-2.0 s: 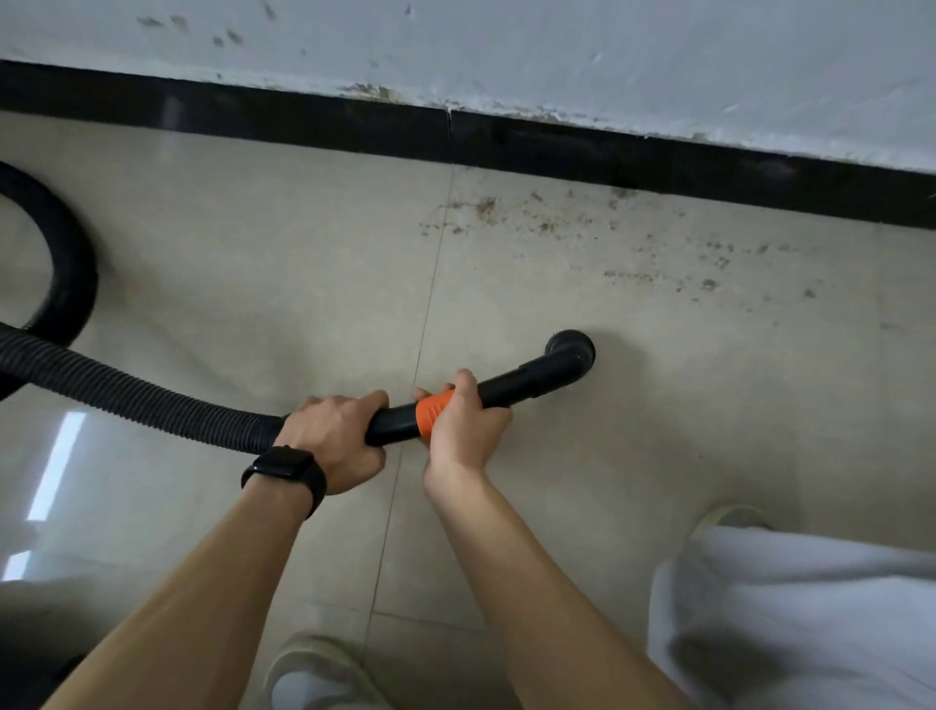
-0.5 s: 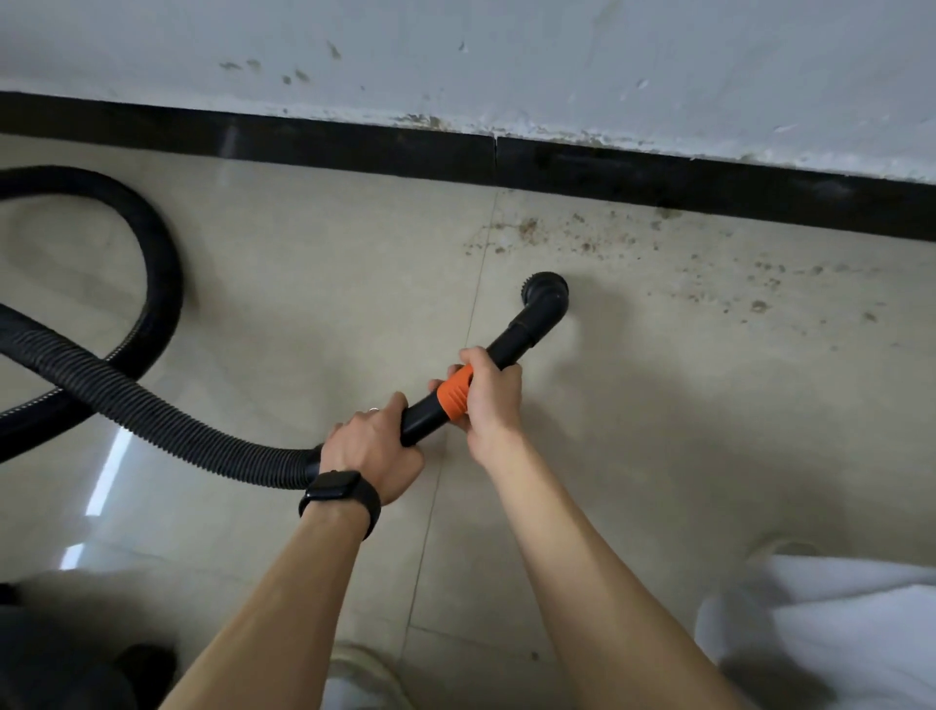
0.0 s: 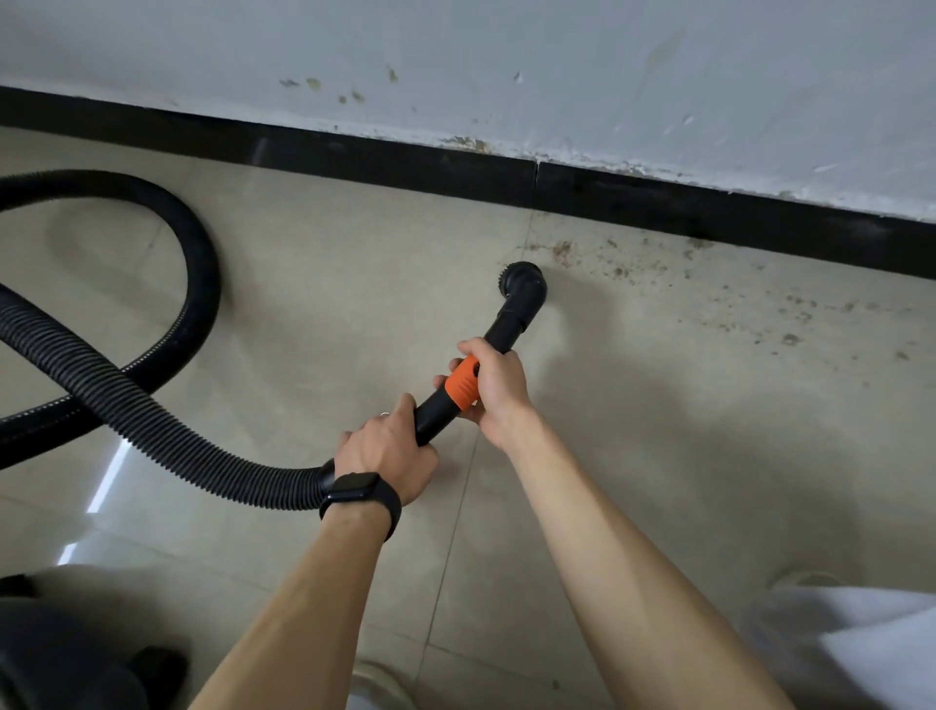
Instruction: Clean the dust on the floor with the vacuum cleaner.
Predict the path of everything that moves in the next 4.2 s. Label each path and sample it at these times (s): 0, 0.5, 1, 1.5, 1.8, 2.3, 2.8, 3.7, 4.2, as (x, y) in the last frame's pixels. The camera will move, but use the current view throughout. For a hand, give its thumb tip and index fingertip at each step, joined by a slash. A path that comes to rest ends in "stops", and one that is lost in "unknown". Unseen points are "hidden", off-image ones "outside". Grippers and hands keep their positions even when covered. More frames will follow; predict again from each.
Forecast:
black vacuum hose with orange collar and brush nozzle: (461, 385) (449, 352) (466, 321) (477, 305) (434, 320) (414, 378) (449, 376) (484, 347) (500, 320)
left hand: (410, 443)/(408, 429) (397, 404)/(399, 388) (418, 369)/(418, 356) (434, 355)/(434, 342) (415, 376)/(411, 370) (382, 442)/(386, 425) (404, 433)/(407, 418) (444, 401)/(445, 384) (466, 376)/(468, 363)
right hand: (456, 349)/(466, 352) (445, 319)/(459, 322) (464, 288)/(476, 293) (478, 271)/(488, 278) (440, 283)/(454, 283) (435, 337)/(454, 341) (465, 337)/(478, 340) (496, 313)/(510, 314) (511, 283)/(523, 285)

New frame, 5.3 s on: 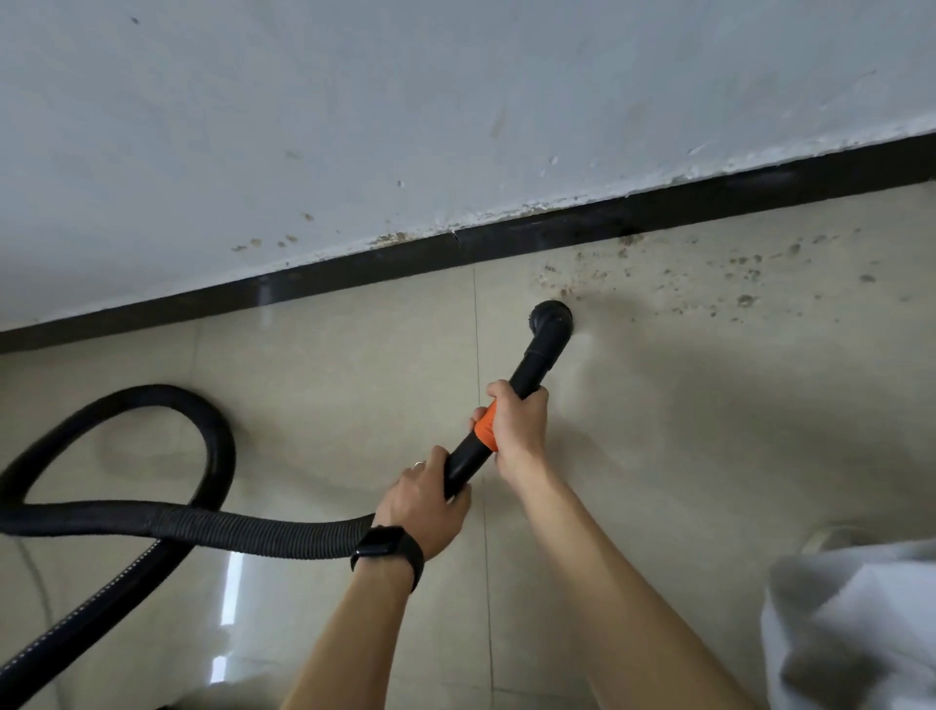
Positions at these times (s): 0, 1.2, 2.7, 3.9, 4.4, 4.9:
black vacuum hose with orange collar and brush nozzle: (486, 429) (496, 368) (526, 408) (543, 494) (558, 442) (547, 401)
left hand: (464, 483)/(446, 477) (497, 412)/(478, 408) (525, 456)/(495, 447) (531, 547)/(507, 522) (553, 491)/(522, 471) (547, 447)/(513, 438)
right hand: (491, 391)/(507, 389) (490, 326)/(502, 333) (520, 388)/(527, 382) (554, 459)/(566, 457) (564, 410)/(576, 408) (548, 368)/(557, 365)

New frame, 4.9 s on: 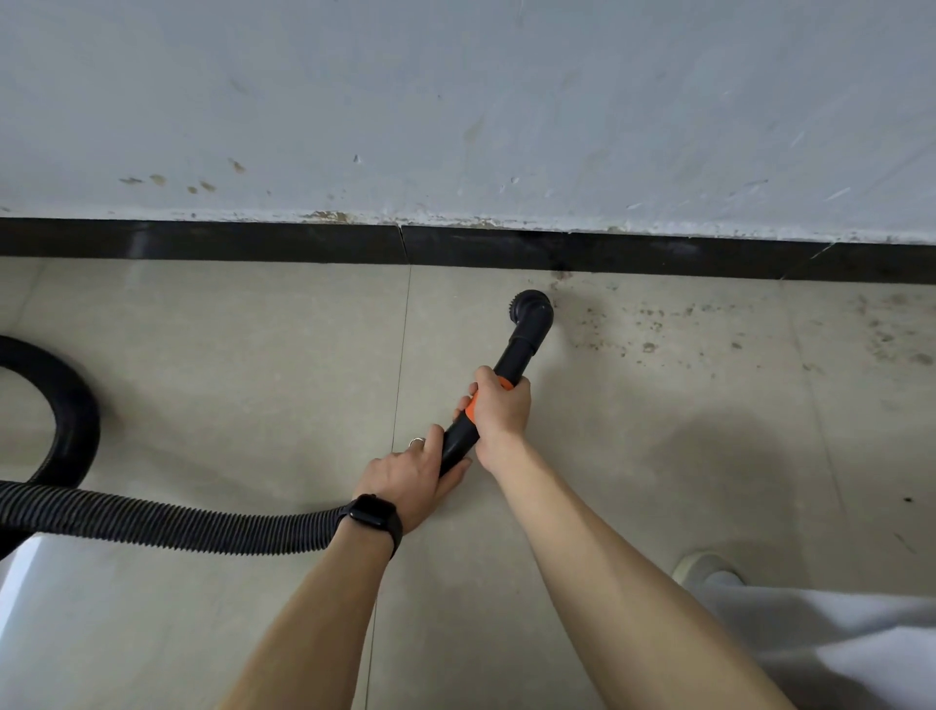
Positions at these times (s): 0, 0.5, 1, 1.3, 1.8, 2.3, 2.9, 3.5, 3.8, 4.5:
black vacuum hose with orange collar and brush nozzle: (472, 413) (460, 373) (424, 393) (471, 482) (494, 455) (506, 417) (508, 389) (485, 367) (448, 369) (497, 493)
left hand: (467, 459)/(431, 447) (457, 411)/(426, 414) (418, 438)/(389, 436) (449, 529)/(427, 504) (479, 500)/(452, 478) (497, 460)/(467, 450) (507, 430)/(475, 426) (482, 404)/(457, 407) (447, 407)/(435, 409) (466, 540)/(443, 508)
right hand: (477, 380)/(486, 379) (468, 339)/(476, 339) (436, 360)/(446, 362) (488, 446)/(498, 447) (506, 423)/(513, 422) (513, 386)/(520, 384) (521, 357)/(525, 357) (497, 336)/(503, 338) (456, 334)/(468, 339) (506, 453)/(515, 457)

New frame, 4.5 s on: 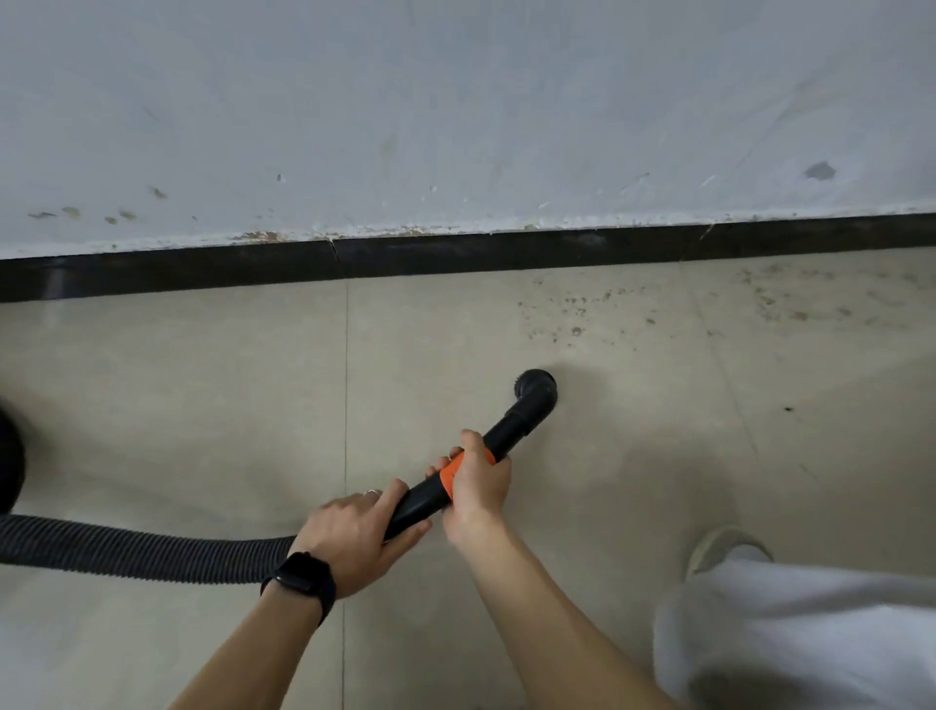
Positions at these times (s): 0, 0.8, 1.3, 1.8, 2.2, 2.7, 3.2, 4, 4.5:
black vacuum hose with orange collar and brush nozzle: (450, 477) (479, 432) (486, 399) (490, 368) (484, 354) (451, 376) (482, 454) (504, 433) (509, 388)
left hand: (424, 523)/(400, 500) (468, 478)/(438, 462) (478, 442)/(448, 432) (487, 406)/(456, 406) (483, 390)/(454, 393) (453, 411)/(418, 416) (462, 495)/(433, 474) (496, 475)/(459, 465) (502, 428)/(472, 417)
right hand: (456, 440)/(465, 443) (482, 403)/(488, 401) (488, 371)/(494, 371) (493, 341)/(496, 342) (487, 327)/(492, 328) (459, 346)/(464, 350) (487, 424)/(495, 425) (512, 400)/(521, 402) (510, 357)/(519, 360)

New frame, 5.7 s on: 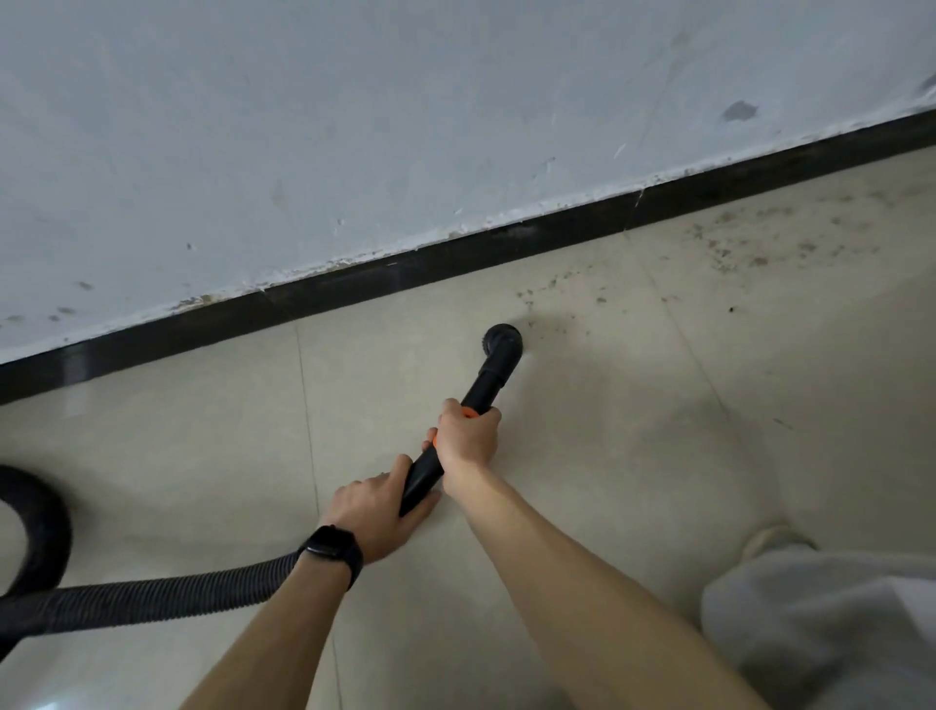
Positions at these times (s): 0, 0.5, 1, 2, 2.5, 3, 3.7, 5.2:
black vacuum hose with orange collar and brush nozzle: (437, 444) (468, 453) (478, 409) (447, 369) (472, 443) (520, 434) (515, 407) (448, 376)
left hand: (435, 493)/(403, 483) (461, 494)/(427, 483) (472, 450)/(438, 441) (452, 407)/(425, 414) (459, 480)/(433, 460) (511, 475)/(481, 455) (517, 445)/(484, 437) (438, 423)/(423, 417)
right hand: (453, 409)/(462, 412) (491, 421)/(498, 422) (487, 378)/(495, 380) (447, 337)/(456, 338) (490, 409)/(499, 414) (535, 404)/(545, 407) (527, 374)/(538, 375) (454, 343)/(464, 345)

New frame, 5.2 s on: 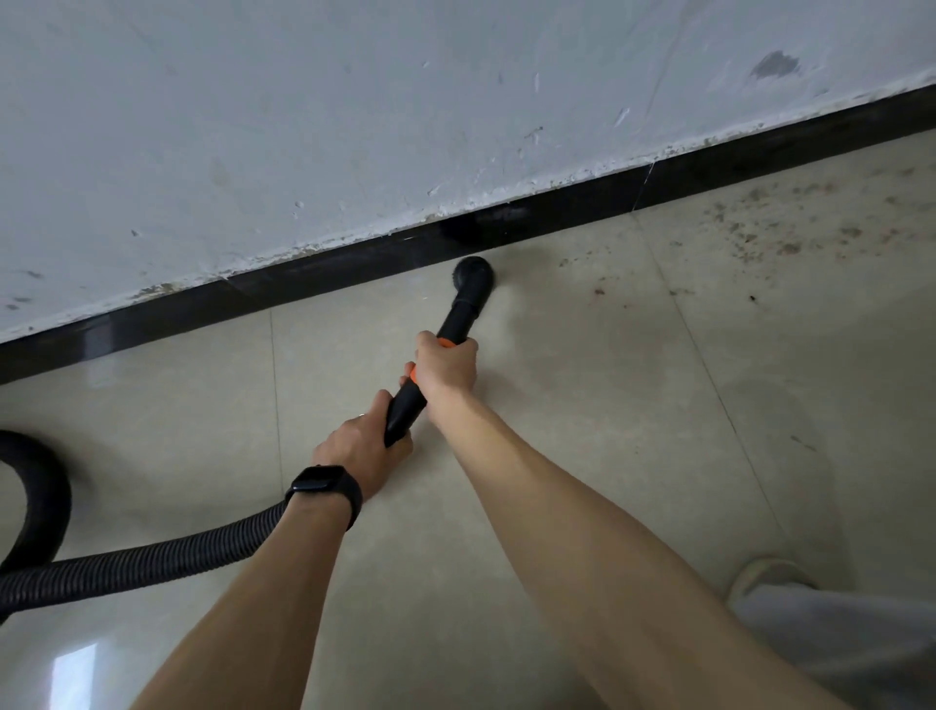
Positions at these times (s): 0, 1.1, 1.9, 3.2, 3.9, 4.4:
black vacuum hose with orange collar and brush nozzle: (417, 378) (542, 394) (508, 375) (447, 384) (552, 396) (549, 370)
left hand: (404, 429)/(386, 423) (519, 437)/(502, 421) (492, 418)/(473, 405) (438, 431)/(416, 425) (529, 433)/(514, 413) (530, 411)/(513, 399)
right hand: (426, 341)/(437, 342) (566, 364)/(576, 367) (520, 340)/(532, 339) (460, 347)/(472, 350) (571, 363)/(581, 366) (558, 338)/(571, 337)

